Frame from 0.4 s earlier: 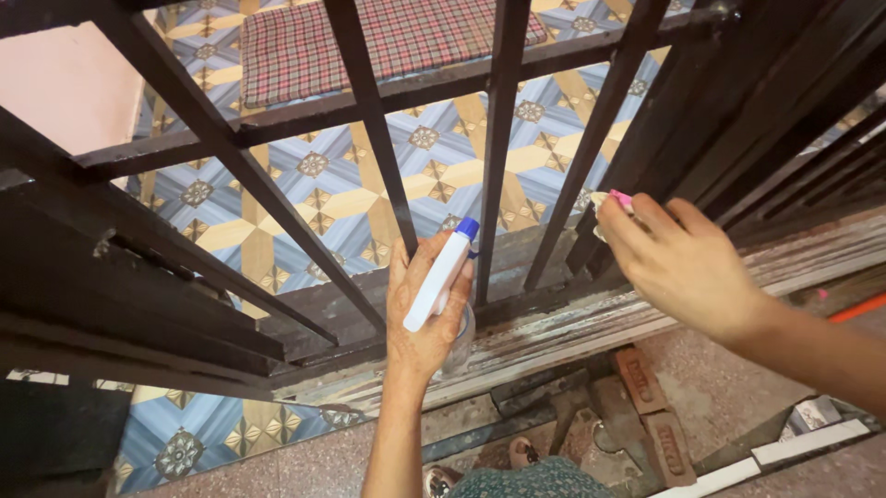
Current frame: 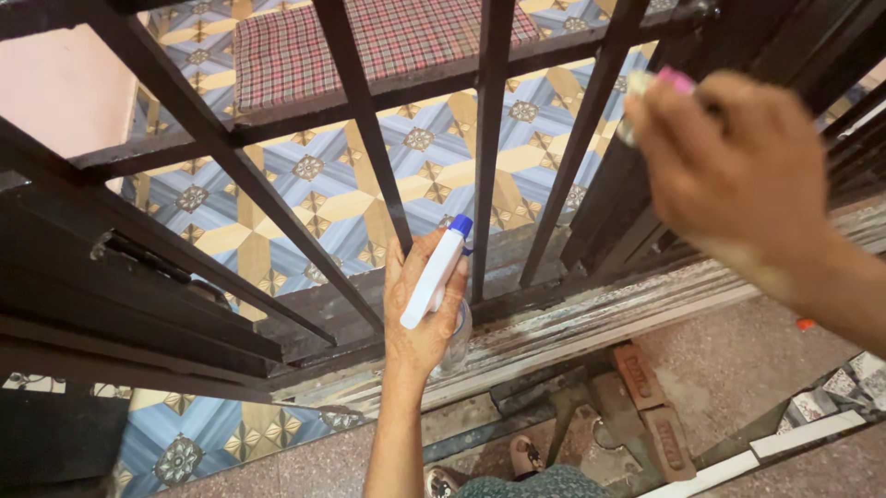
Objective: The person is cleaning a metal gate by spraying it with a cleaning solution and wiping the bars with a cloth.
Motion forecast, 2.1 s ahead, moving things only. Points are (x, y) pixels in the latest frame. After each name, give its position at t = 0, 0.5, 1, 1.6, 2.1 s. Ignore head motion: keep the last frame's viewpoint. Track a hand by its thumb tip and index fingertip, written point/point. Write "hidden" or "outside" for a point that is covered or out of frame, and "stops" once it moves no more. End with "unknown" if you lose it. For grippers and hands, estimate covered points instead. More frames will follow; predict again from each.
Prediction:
spray bottle with white trigger and blue nozzle: (443, 293) (438, 298) (431, 302) stops
cream and pink cloth: (651, 100) (769, 55) (647, 177) (586, 290) (582, 239)
left hand: (465, 262)/(452, 232) (459, 267)/(444, 237) (452, 272)/(438, 244) (451, 273)/(436, 249) (455, 276)/(441, 251)
right hand: (661, 131)/(641, 99) (769, 103)/(782, 62) (627, 172)/(632, 160) (574, 296)/(589, 277) (582, 265)/(570, 238)

